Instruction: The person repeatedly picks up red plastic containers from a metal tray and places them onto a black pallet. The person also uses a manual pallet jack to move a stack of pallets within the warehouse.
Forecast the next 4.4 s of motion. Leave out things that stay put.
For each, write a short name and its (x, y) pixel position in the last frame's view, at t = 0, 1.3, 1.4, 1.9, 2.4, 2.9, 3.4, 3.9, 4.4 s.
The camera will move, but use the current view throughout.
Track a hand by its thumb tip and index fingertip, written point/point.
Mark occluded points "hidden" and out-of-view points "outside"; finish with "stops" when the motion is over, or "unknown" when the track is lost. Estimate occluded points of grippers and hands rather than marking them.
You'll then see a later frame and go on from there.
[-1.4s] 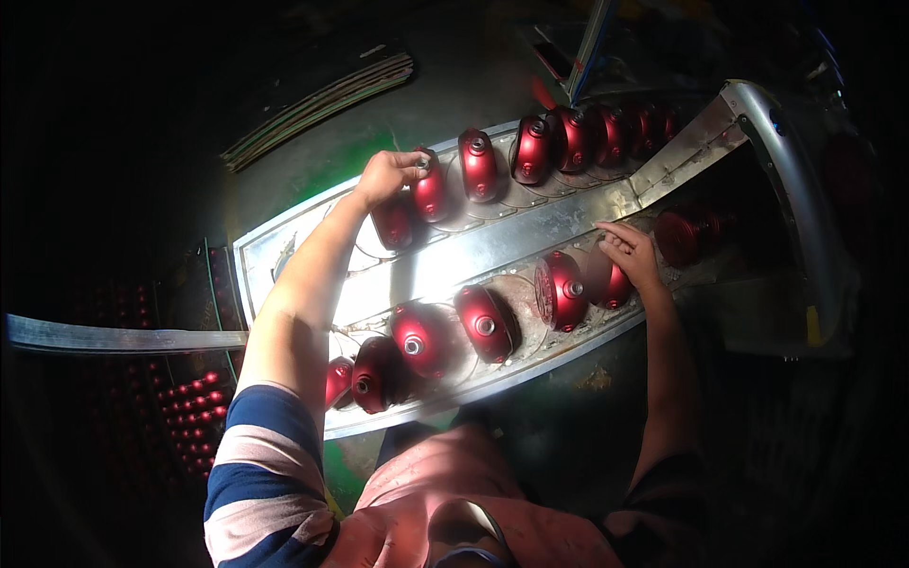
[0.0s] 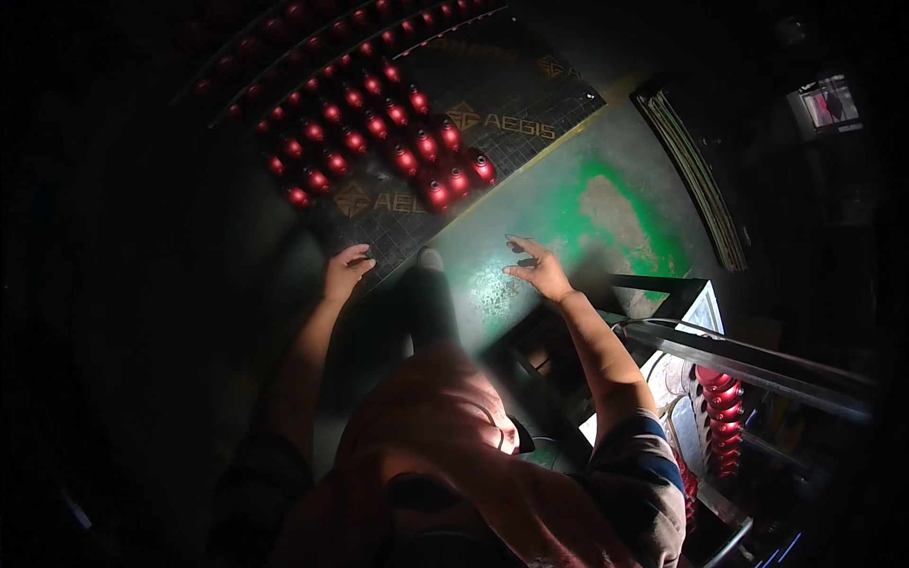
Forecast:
red plastic bottle: (435, 193) (393, 171) (390, 166) (380, 190) (365, 228) (395, 488) (628, 544) (754, 486) (739, 432)
red plastic bottle: (403, 159) (403, 159) (403, 159) (398, 157) (389, 222) (419, 377) (596, 453) (745, 445) (723, 406)
red plastic bottle: (456, 179) (445, 159) (444, 156) (437, 141) (456, 208) (539, 512) (649, 554) (725, 497) (737, 434)
red plastic bottle: (480, 168) (464, 147) (463, 145) (457, 133) (537, 288) (606, 476) outside (712, 518) (725, 459)
left hand: (372, 264)/(367, 248) (404, 192)/(398, 181) (399, 186)/(391, 173) (402, 166)/(400, 159) (382, 237)/(385, 222) (401, 383)/(413, 376) (598, 465)/(612, 459) (752, 449)/(757, 443) (727, 411)/(729, 407)
right hand: (506, 273)/(508, 238) (471, 190)/(463, 174) (469, 187)/(459, 170) (451, 160)/(449, 159) (471, 251)/(471, 232) (529, 494)/(542, 472) (634, 546)/(641, 540) (711, 489)/(717, 482) (728, 423)/(732, 415)

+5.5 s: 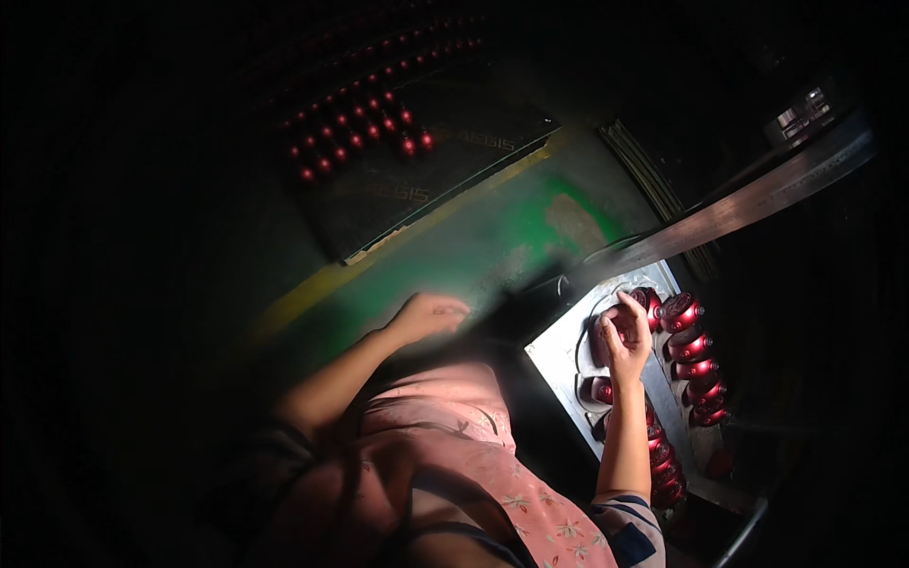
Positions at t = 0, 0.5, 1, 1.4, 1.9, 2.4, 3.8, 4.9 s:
red plastic bottle: (305, 173) (305, 173) (308, 172) (307, 168) (305, 178) (296, 185) (735, 423) (713, 342)
red plastic bottle: (322, 163) (322, 163) (322, 163) (320, 159) (318, 164) (320, 174) (753, 431) (721, 370)
red plastic bottle: (339, 152) (339, 152) (339, 152) (335, 148) (338, 151) (360, 174) (734, 459) (724, 428)
red plastic bottle: (357, 139) (357, 139) (357, 139) (350, 139) (355, 148) hidden (716, 490) hidden
left hand: (460, 319)/(467, 312) (298, 232)/(288, 222) (314, 174)/(310, 161) (322, 168)/(322, 161) (317, 178)/(319, 172) (305, 192)/(310, 183) (751, 414)/(755, 409) (717, 355)/(723, 352)
right hand: (603, 321)/(618, 294) (400, 199)/(399, 172) (347, 141)/(342, 125) (339, 144)/(339, 138) (339, 156)/(337, 154) (360, 182)/(360, 168) (737, 463)/(743, 457) (736, 408)/(750, 406)

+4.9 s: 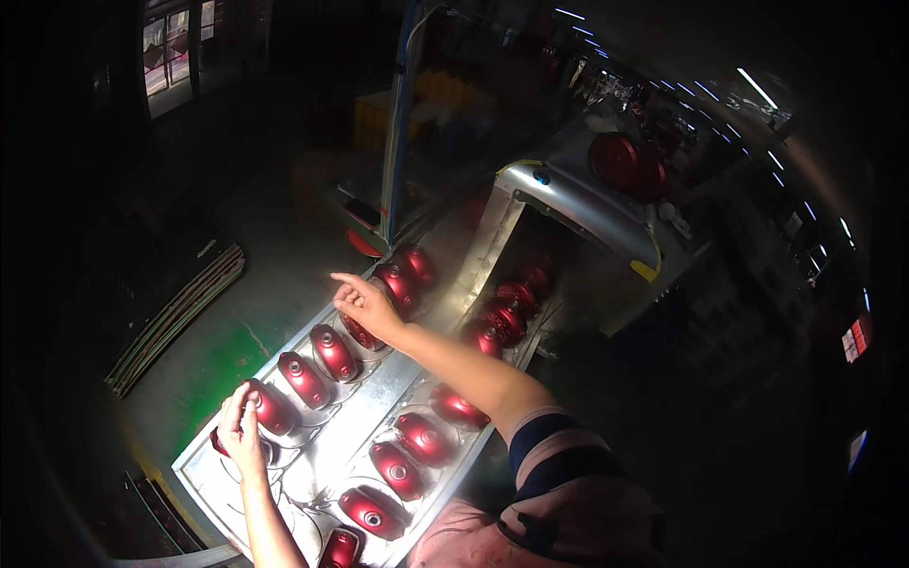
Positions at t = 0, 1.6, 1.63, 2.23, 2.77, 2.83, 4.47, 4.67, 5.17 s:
red plastic bottle: hidden hidden hidden hidden hidden hidden outside (485, 538) (606, 478)
red plastic bottle: hidden hidden hidden hidden hidden hidden outside outside (538, 508)

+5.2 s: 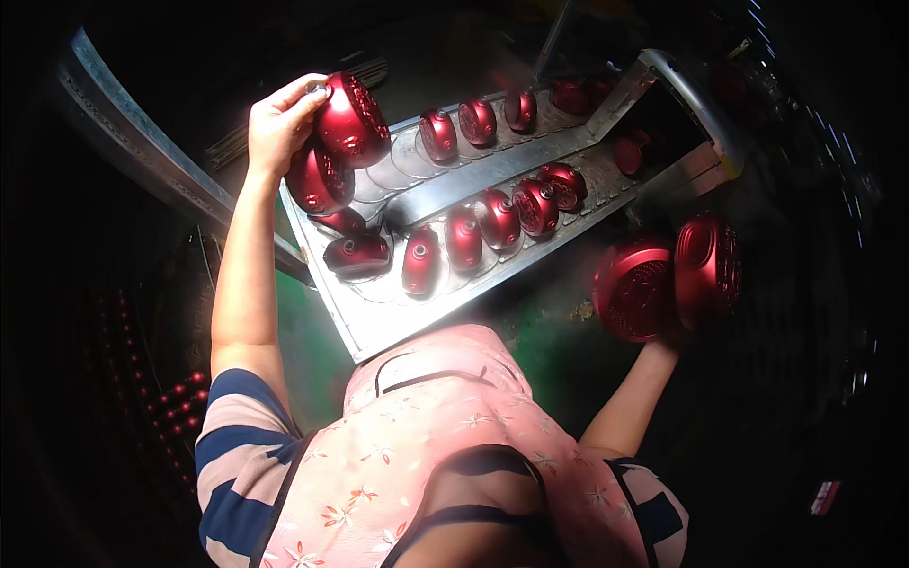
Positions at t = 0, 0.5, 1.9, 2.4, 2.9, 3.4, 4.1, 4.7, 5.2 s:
red plastic bottle: (320, 176) (339, 169) hidden hidden hidden hidden hidden hidden hidden
red plastic bottle: (352, 121) (368, 140) hidden hidden hidden hidden hidden hidden hidden
red plastic bottle: (706, 273) (609, 247) (397, 117) (306, 131) hidden hidden hidden hidden hidden
red plastic bottle: (636, 290) (611, 306) hidden (330, 220) (282, 264) (315, 242) (611, 76) (585, 103) (572, 108)
left hand: (319, 98)/(324, 86) (361, 129)/(361, 122) (318, 280)/(324, 247) (337, 256)/(340, 227) (265, 256)/(303, 223) (298, 236)/(319, 205) (355, 160)/(355, 145) (398, 124)/(395, 113) (388, 144)/(386, 123)
right hand: (726, 292)/(712, 262) (655, 260)/(661, 242) (391, 86)/(396, 67) (322, 169)/(330, 140) (265, 224)/(287, 180) (311, 242)/(326, 214) (599, 76)/(622, 65) (576, 100)/(592, 83) (485, 106)/(487, 100)

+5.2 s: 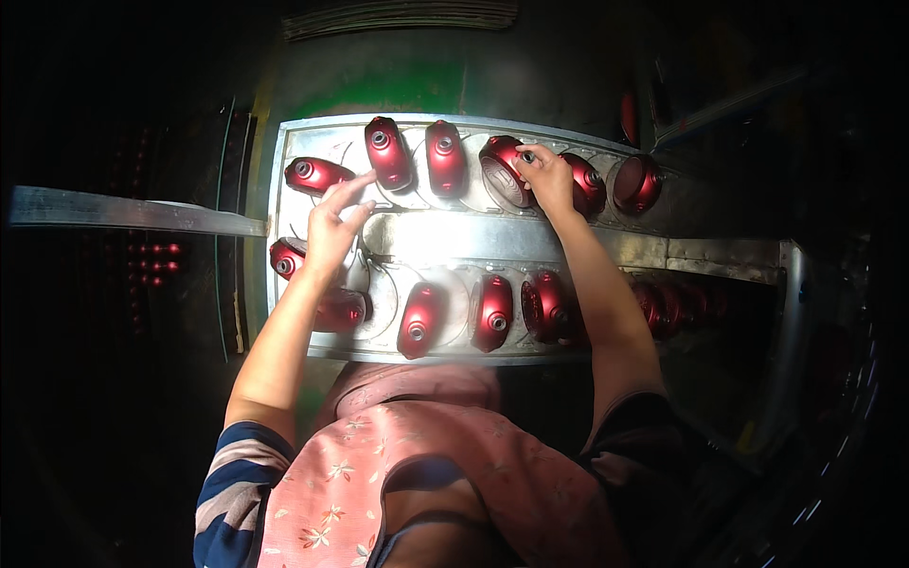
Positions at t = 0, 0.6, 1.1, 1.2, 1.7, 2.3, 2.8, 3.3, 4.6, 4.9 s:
red plastic bottle: hidden hidden hidden hidden (171, 273) (171, 273) (171, 273) (173, 271) (145, 214) (190, 122)
red plastic bottle: hidden hidden hidden hidden (174, 253) (174, 253) (174, 253) (173, 255) (137, 205) (141, 110)
red plastic bottle: hidden hidden hidden hidden (151, 274) (151, 274) (151, 274) (150, 273) (133, 166) (142, 127)
red plastic bottle: hidden hidden hidden hidden (151, 255) (151, 255) (151, 255) (160, 255) (141, 145) (147, 111)
left hand: (369, 209)/(371, 178) (345, 351)/(353, 337) (322, 433)/(324, 421) (322, 436)/(325, 424) (218, 409)/(219, 397) (150, 385)/(153, 380) (178, 268)/(169, 278) (174, 256)/(166, 251) (140, 191)/(136, 197) (138, 98)/(135, 114)
right hand: (512, 160)/(516, 149) (545, 194)/(558, 173) (470, 369)/(471, 348) (442, 379)/(443, 359) (232, 345)/(235, 331) (156, 183)/(163, 177) (150, 226)/(144, 230) (158, 267)/(151, 273) (141, 157)/(137, 167) (142, 127)/(138, 134)

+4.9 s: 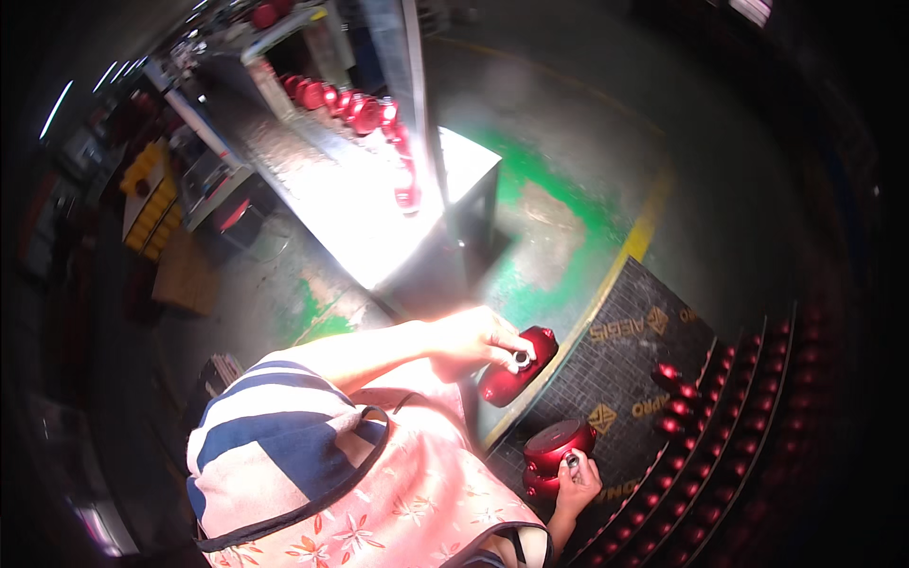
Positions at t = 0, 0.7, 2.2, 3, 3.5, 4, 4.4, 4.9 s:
red plastic bottle: (479, 320) (233, 319) (284, 164) hidden hidden hidden hidden hidden
red plastic bottle: (518, 365) (249, 288) (271, 164) hidden hidden hidden hidden hidden
red plastic bottle: (558, 446) (338, 310) (279, 179) hidden hidden hidden hidden hidden
red plastic bottle: (544, 483) (351, 339) (283, 191) hidden hidden hidden hidden hidden
red plastic bottle: (668, 372) (668, 372) (668, 372) (668, 372) (659, 422) (646, 469) (655, 460) (655, 451)
red plastic bottle: (698, 390) (698, 390) (698, 390) (698, 390) (698, 390) (698, 390) (660, 512) (667, 505)
red plastic bottle: (690, 406) (690, 406) (690, 406) (690, 406) (690, 406) (690, 406) (637, 536) (622, 541)
red plastic bottle: (680, 424) (680, 424) (680, 424) (680, 424) (680, 424) (606, 565) outside (574, 566)
left hand: (510, 374)/(527, 360) (246, 287)/(251, 275) (298, 143)/(305, 141) (396, 357)/(411, 366) (689, 503)/(697, 498) (700, 521)/(713, 518) (702, 534)/(717, 539) (692, 529)/(699, 531)
right hand: (562, 466)/(572, 454) (353, 322)/(351, 307) (292, 162)/(305, 146) (332, 516)/(358, 535) outside outside (677, 561)/(691, 562) outside

